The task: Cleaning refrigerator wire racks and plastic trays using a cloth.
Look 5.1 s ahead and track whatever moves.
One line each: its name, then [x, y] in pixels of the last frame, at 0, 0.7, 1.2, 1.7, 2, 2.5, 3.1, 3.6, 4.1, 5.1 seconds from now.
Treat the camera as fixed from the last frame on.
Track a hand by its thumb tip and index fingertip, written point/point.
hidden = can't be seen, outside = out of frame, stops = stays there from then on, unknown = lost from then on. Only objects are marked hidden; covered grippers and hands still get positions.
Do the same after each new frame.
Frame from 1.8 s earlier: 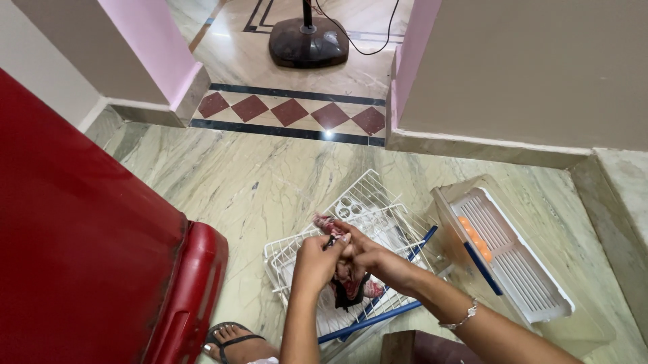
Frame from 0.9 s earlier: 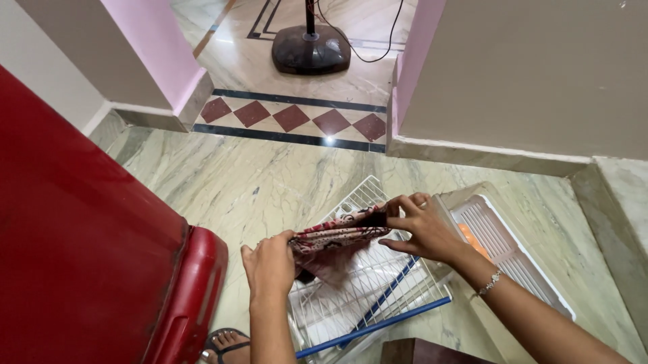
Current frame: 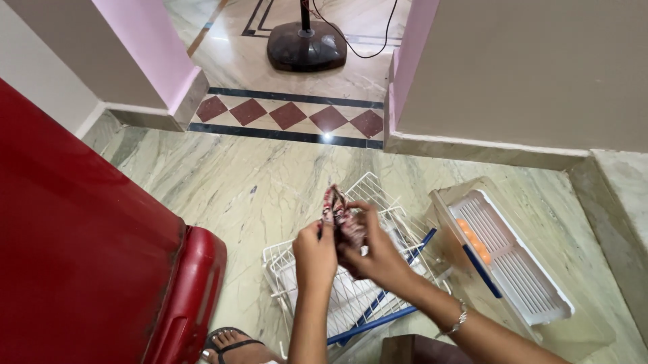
red and beige patterned cloth: [343, 222] [359, 257] [383, 250] [350, 252] [371, 292] [372, 295] [363, 235] [361, 241] [378, 229] [348, 238]
left hand: [329, 215]/[329, 230] [355, 228]/[346, 218] [381, 270]/[372, 247] [351, 240]/[348, 228] [378, 258]/[376, 256] [361, 245]/[361, 244] [341, 222]/[325, 225] [298, 229]/[312, 234] [301, 228]/[288, 234] [333, 218]/[344, 213]
right hand: [345, 245]/[355, 203] [362, 249]/[358, 222] [386, 200]/[367, 178] [375, 226]/[375, 205] [364, 292]/[340, 229] [364, 278]/[373, 278] [373, 248]/[374, 210] [382, 247]/[376, 236] [396, 217]/[385, 227] [366, 242]/[370, 241]

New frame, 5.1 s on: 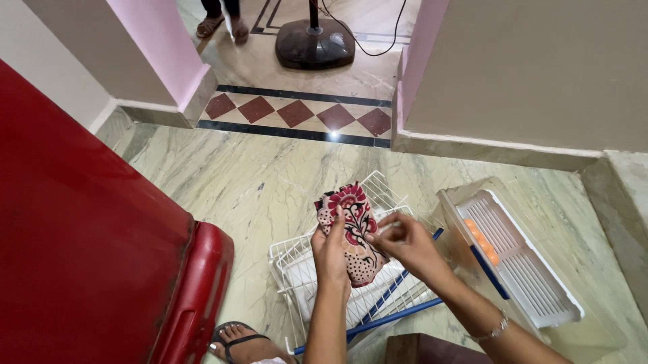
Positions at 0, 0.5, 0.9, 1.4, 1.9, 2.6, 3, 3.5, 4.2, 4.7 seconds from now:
red and beige patterned cloth: [352, 231] [367, 244] [378, 292] [378, 301] [378, 298] [385, 296] [392, 296] [397, 302] [377, 268] [395, 215]
white wire rack with blue trim: [357, 276] [357, 276] [357, 276] [357, 276] [357, 276] [357, 276] [357, 276] [357, 276] [346, 247] [307, 246]
left hand: [338, 211]/[349, 206] [365, 226]/[336, 211] [360, 239]/[311, 222] [355, 230]/[309, 221] [346, 222]/[307, 218] [324, 218]/[296, 220] [321, 219]/[295, 221] [316, 218]/[290, 220] [275, 215]/[233, 217] [272, 222]/[230, 206]
right hand: [370, 235]/[374, 234] [368, 239]/[360, 232] [385, 294]/[366, 277] [390, 312]/[366, 291] [400, 313]/[365, 289] [389, 303]/[368, 290] [398, 301]/[376, 292] [401, 305]/[375, 296] [397, 276]/[367, 259] [405, 233]/[392, 215]

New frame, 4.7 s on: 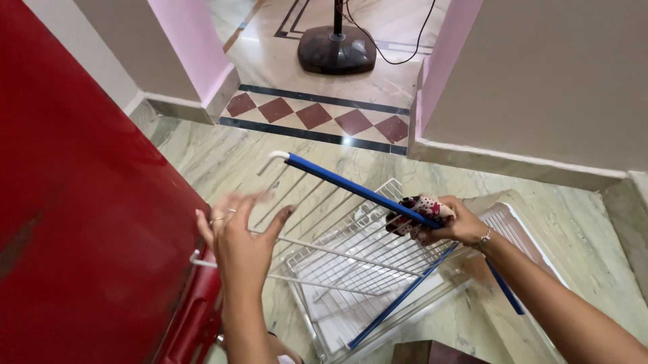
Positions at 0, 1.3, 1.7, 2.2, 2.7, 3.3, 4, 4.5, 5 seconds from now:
red and beige patterned cloth: [417, 215] [370, 185] [365, 214] [380, 191] [367, 182] [403, 173] [426, 149] [461, 120] [372, 182]
white wire rack with blue trim: [329, 238] [352, 266] [352, 262] [361, 265] [367, 270] [379, 239] [397, 238] [404, 230] [415, 211]
left hand: [299, 209]/[258, 191] [356, 208]/[358, 194] [345, 204]/[356, 196] [347, 221]/[352, 220] [352, 227]/[355, 220] [358, 224]/[338, 187] [377, 247]/[361, 256] [375, 251]/[361, 258] [377, 232]/[363, 223]
right hand: [426, 234]/[414, 216] [366, 204]/[373, 180] [354, 229]/[365, 202] [386, 180]/[374, 182] [381, 159]/[366, 177] [400, 156]/[394, 171] [417, 146]/[414, 149] [486, 98]/[463, 103] [373, 169]/[370, 172]

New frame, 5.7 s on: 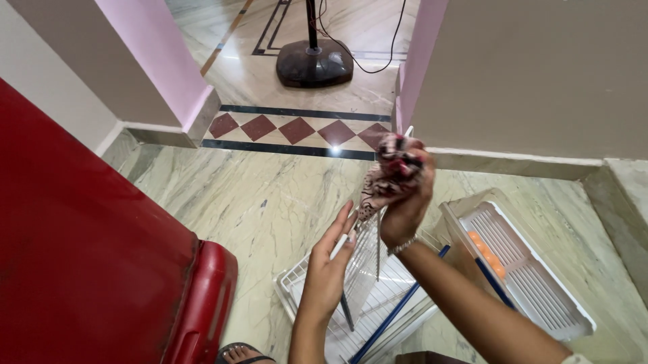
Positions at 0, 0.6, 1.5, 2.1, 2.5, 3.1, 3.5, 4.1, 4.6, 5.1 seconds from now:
red and beige patterned cloth: [391, 174] [340, 255] [353, 211] [350, 273] [346, 295] [356, 259] [353, 282] [373, 230] [376, 179] [397, 224]
white wire rack with blue trim: [373, 231] [357, 219] [354, 224] [358, 226] [358, 228] [357, 230] [352, 232] [354, 231] [357, 230] [373, 234]
left hand: [353, 234]/[349, 205] [324, 227]/[327, 203] [329, 229]/[333, 200] [332, 243]/[333, 204] [332, 245]/[336, 206] [327, 251]/[339, 208] [321, 247]/[328, 208] [324, 251]/[332, 212] [332, 249]/[339, 213] [344, 260]/[346, 219]
right hand: [425, 175]/[407, 153] [335, 272]/[337, 245] [353, 232]/[349, 207] [352, 289]/[344, 260] [348, 307]/[341, 273] [354, 264]/[353, 236] [355, 297]/[342, 269] [372, 216]/[382, 203] [367, 180]/[376, 162] [395, 226]/[405, 208]

